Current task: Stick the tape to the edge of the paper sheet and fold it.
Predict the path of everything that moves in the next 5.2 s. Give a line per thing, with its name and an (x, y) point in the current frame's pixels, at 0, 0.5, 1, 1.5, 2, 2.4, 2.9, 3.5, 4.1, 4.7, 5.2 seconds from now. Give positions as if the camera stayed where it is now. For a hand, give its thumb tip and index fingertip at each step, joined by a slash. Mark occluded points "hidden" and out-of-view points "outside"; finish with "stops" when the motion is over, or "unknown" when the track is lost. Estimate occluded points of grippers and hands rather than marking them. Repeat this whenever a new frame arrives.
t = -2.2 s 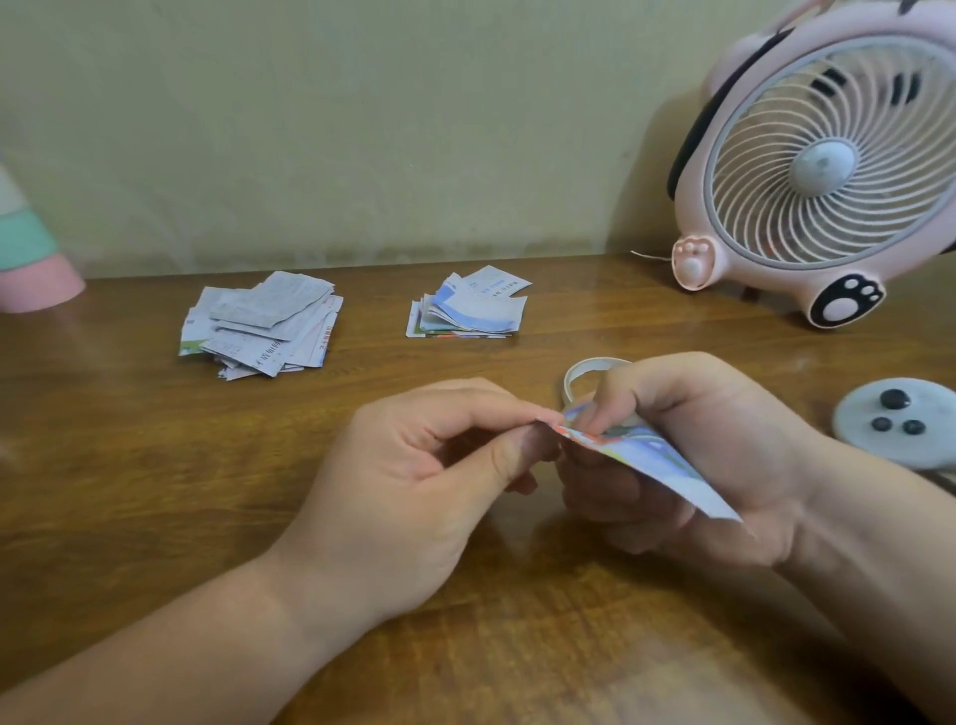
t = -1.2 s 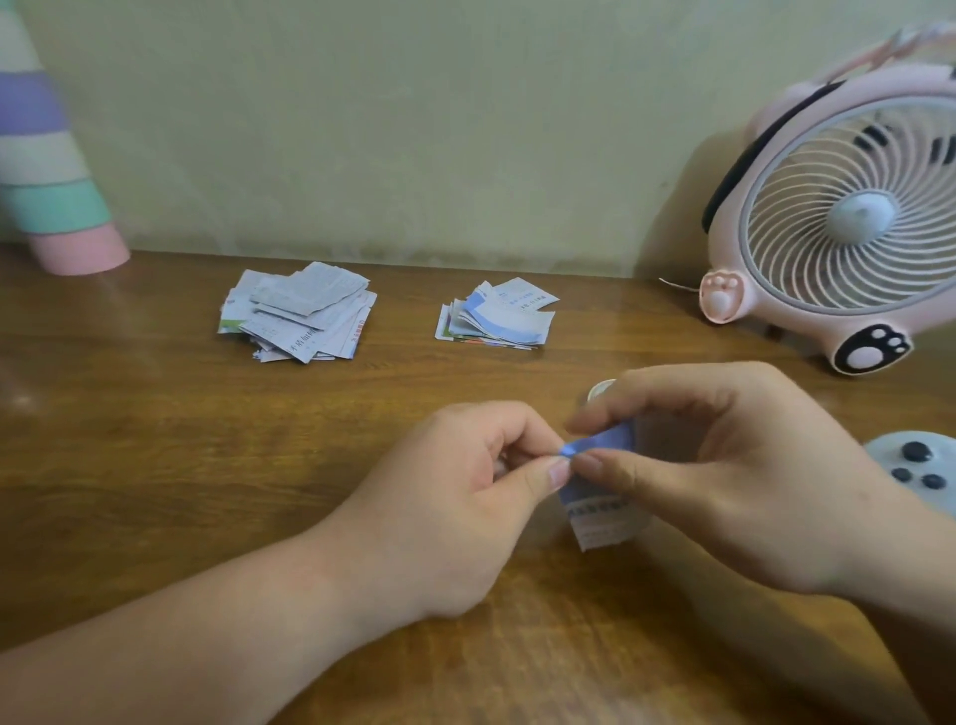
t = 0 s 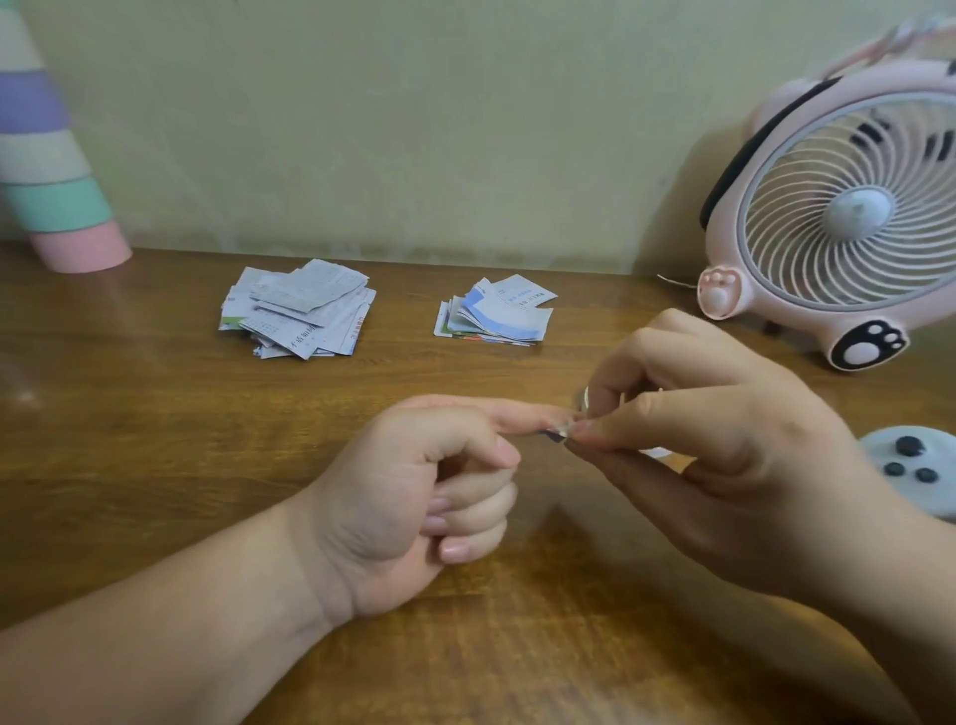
illustrated paper sheet: (575, 431) (566, 414) (552, 459) (547, 538) (531, 577) (509, 549) stops
thin white tape roll: (624, 419) (624, 419) (624, 419) (624, 419) (624, 419) (637, 414) (620, 442) (596, 452) (576, 450) (617, 435) (616, 442)
left hand: (512, 477)/(586, 450) (501, 394)/(549, 376) (535, 443)/(512, 360) (518, 396)/(508, 384) (583, 426)/(534, 530) (613, 492)/(580, 531) (577, 440)/(537, 381) (588, 500)/(563, 384) (580, 470)/(554, 366) (570, 460)/(565, 420) (577, 469)/(568, 439)
right hand: (585, 419)/(594, 435) (574, 440)/(575, 449) (547, 517)/(539, 470) (552, 508)/(585, 501) (552, 493)/(545, 509) (635, 443)/(638, 417) (623, 497)/(635, 493) (586, 518)/(619, 495) (593, 534)/(603, 526) (587, 505)/(632, 499) (576, 504)/(618, 503)

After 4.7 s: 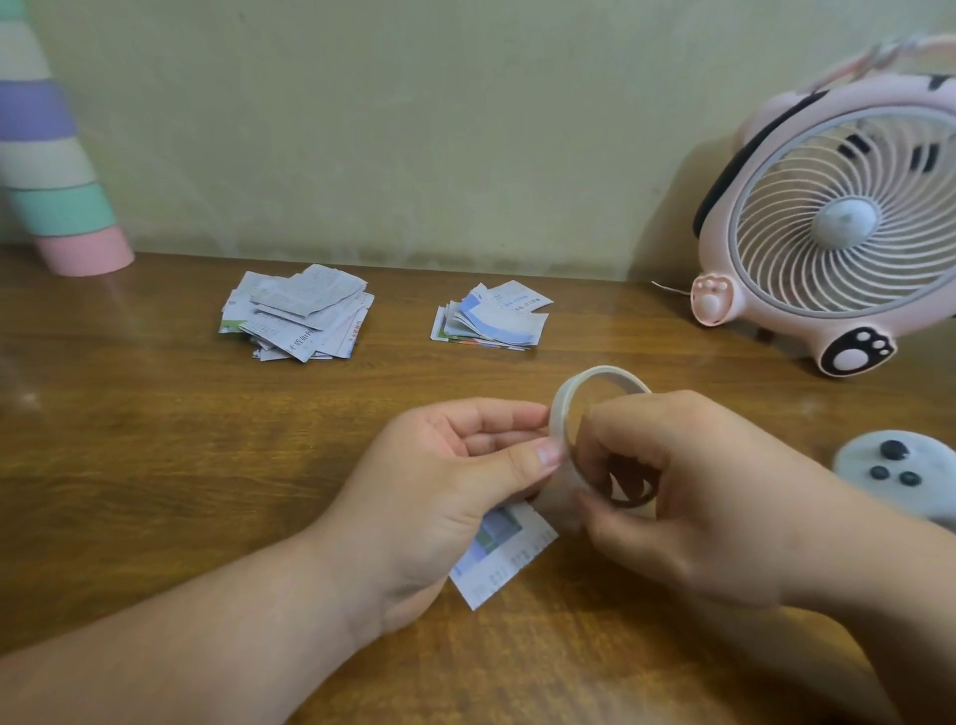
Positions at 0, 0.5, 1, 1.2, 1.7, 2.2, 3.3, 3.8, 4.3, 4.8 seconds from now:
thin white tape roll: (605, 437) (604, 444) (593, 447) (593, 445) (586, 449) (586, 451) (580, 485) (582, 498) (539, 486) (619, 433)
left hand: (559, 460)/(556, 422) (565, 469)/(558, 440) (571, 468)/(542, 428) (575, 463)/(559, 420) (551, 449)/(546, 431) (543, 433)/(546, 427) (546, 426)/(541, 365) (542, 417)/(560, 400) (528, 406)/(527, 403) (533, 419)/(540, 430)
right hand: (576, 504)/(619, 499) (565, 504)/(605, 503) (565, 503)/(601, 505) (561, 501)/(599, 501) (553, 495)/(596, 496) (555, 495)/(597, 490) (545, 409)/(542, 442) (537, 412)/(537, 450) (465, 512)/(484, 519) (588, 438)/(590, 303)

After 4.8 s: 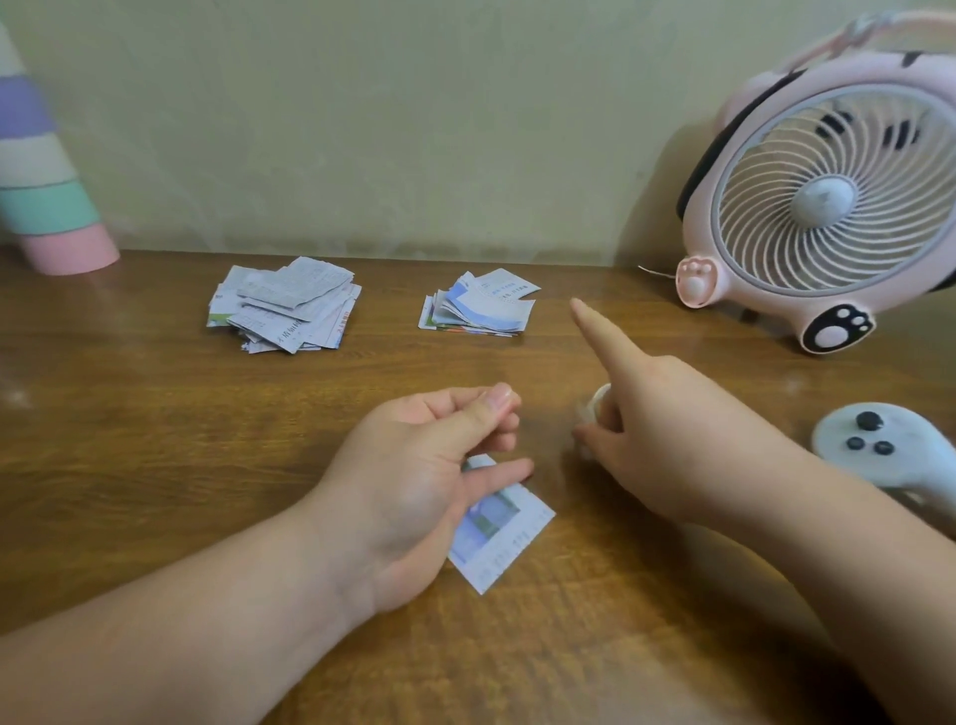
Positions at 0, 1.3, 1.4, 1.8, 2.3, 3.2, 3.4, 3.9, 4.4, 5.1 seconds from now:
illustrated paper sheet: (491, 523) (491, 523) (491, 523) (491, 523) (491, 523) (481, 566) (489, 562) (486, 540) stops
thin white tape roll: (600, 411) hidden hidden hidden hidden (625, 419) stops
small white piece of tape: hidden hidden hidden (548, 429) (538, 429) (508, 385) (520, 423) (525, 409) (531, 395) (535, 396)
left hand: (515, 399)/(524, 411) (455, 355)/(540, 422) (452, 351)/(545, 430) (460, 352)/(568, 447) (447, 324)/(564, 436) (461, 334)/(523, 390) (506, 387)/(536, 426) (511, 408)/(523, 412) (438, 362)/(536, 404) (466, 368)/(539, 388)
right hand: (572, 419)/(571, 286) (514, 407)/(543, 430) (507, 412)/(549, 437) (525, 359)/(562, 419) (521, 441)/(554, 437) (487, 536)/(455, 521) (502, 532)/(508, 533) (521, 413)/(540, 435) (528, 411)/(525, 433) (537, 403)/(527, 423)

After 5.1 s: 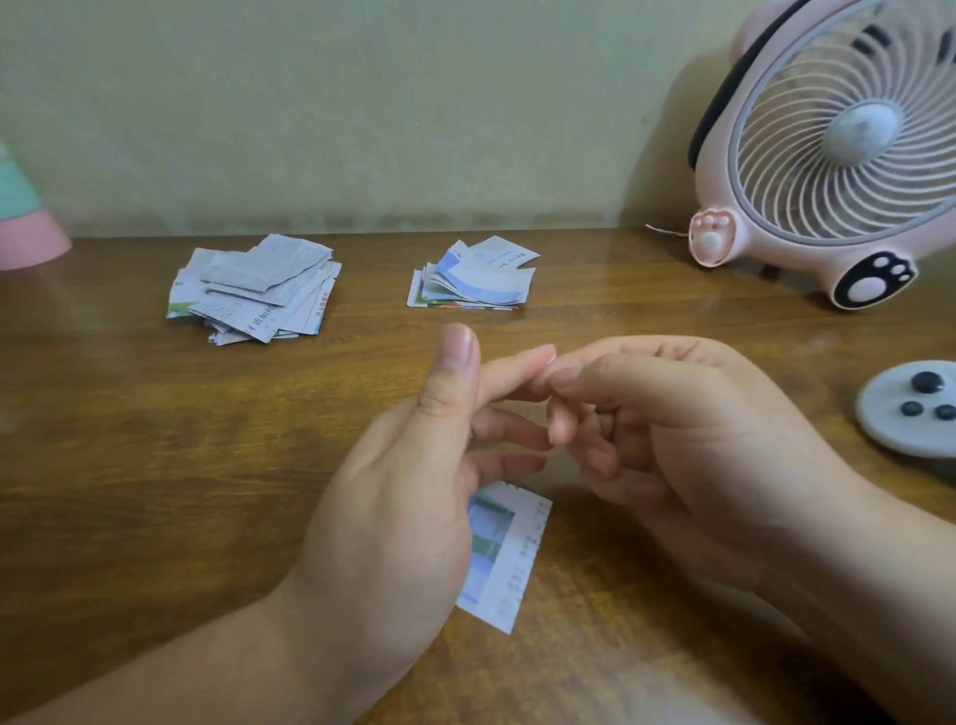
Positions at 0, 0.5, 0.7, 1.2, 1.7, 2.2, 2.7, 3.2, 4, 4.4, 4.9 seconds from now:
illustrated paper sheet: (499, 550) (499, 550) (499, 550) (499, 550) (499, 550) (499, 550) (499, 550) (499, 550) (499, 550) (470, 535) (495, 466)
small white piece of tape: (546, 377) (549, 378) (551, 379) (547, 379) (549, 388) (547, 386) (554, 406) (564, 383) (523, 397) stops
left hand: (460, 349)/(550, 367) (463, 357)/(553, 371) (463, 352)/(555, 375) (462, 360)/(555, 375) (463, 363)/(553, 388) (460, 349)/(552, 380) (581, 436)/(569, 405) (547, 435)/(552, 417) (381, 309)/(404, 438) (373, 215)/(358, 301) (477, 405)/(444, 338)
right hand: (549, 386)/(539, 410) (549, 382)/(551, 423) (550, 395)/(550, 416) (548, 386)/(553, 426) (554, 394)/(580, 431) (556, 396)/(558, 419) (572, 417)/(576, 420) (553, 379)/(591, 397) (520, 419)/(524, 401) (490, 512)/(509, 487) (535, 449)/(550, 387)

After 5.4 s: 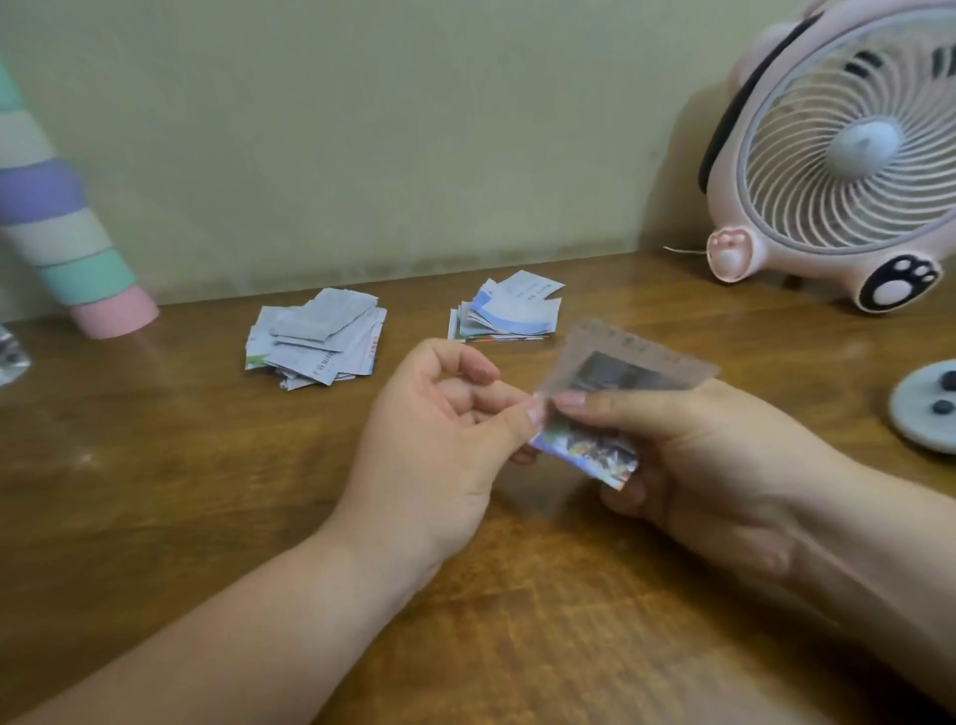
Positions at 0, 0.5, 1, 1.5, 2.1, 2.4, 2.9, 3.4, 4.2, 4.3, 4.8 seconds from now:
illustrated paper sheet: (615, 401) (631, 381) (632, 391) (628, 396) (620, 469) (604, 477) (596, 379) (594, 407) (606, 448) (603, 451) (615, 412)
left hand: (542, 405)/(493, 376) (555, 442)/(567, 388) (557, 435)/(582, 397) (565, 430)/(581, 421) (549, 431)/(569, 433) (565, 413)/(547, 459) (524, 472)/(580, 404) (474, 402)/(607, 408) (516, 415)/(601, 414) (530, 422)/(606, 415) (545, 385)/(528, 406)
right hand: (551, 415)/(535, 386) (573, 393)/(574, 394) (572, 392)/(576, 398) (571, 403)/(575, 408) (570, 424)/(568, 388) (570, 434)/(552, 359) (580, 388)/(607, 411) (580, 404)/(591, 422) (584, 390)/(579, 399) (583, 388)/(578, 400) (615, 349)/(619, 372)

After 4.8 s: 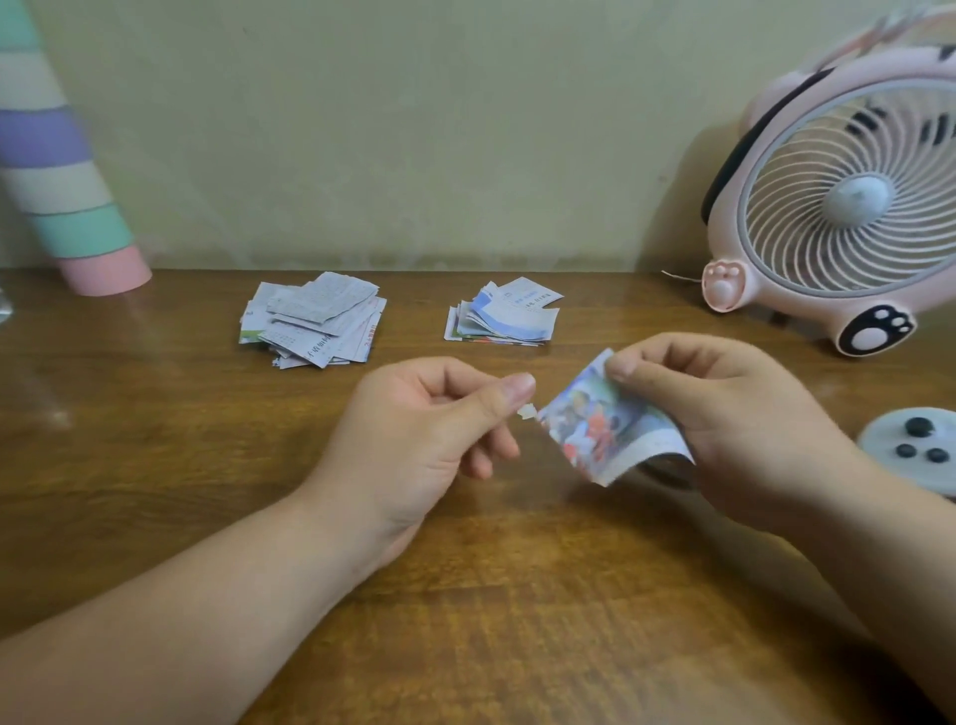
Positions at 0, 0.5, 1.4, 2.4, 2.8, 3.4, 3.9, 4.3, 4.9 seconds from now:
illustrated paper sheet: (609, 422) (582, 457) (578, 451) (515, 533) stops
thin white tape roll: (666, 469) (666, 469) (666, 469) (666, 469) (653, 423) (578, 446) (601, 472) (593, 490) (593, 460)
left hand: (544, 388)/(524, 407) (525, 406)/(514, 361) (472, 321)/(476, 353) (596, 407)/(564, 531) (612, 477)/(578, 502) (559, 436)/(566, 405) (565, 423)/(576, 398) (564, 410)/(571, 410) (557, 414)/(568, 414)
right hand: (612, 362)/(613, 385) (563, 406)/(577, 447) (579, 407)/(597, 391) (581, 480)/(574, 471) (634, 435)/(636, 387) (577, 444)/(565, 357) (559, 403)/(561, 442) (545, 412)/(533, 426) (547, 439)/(592, 481)

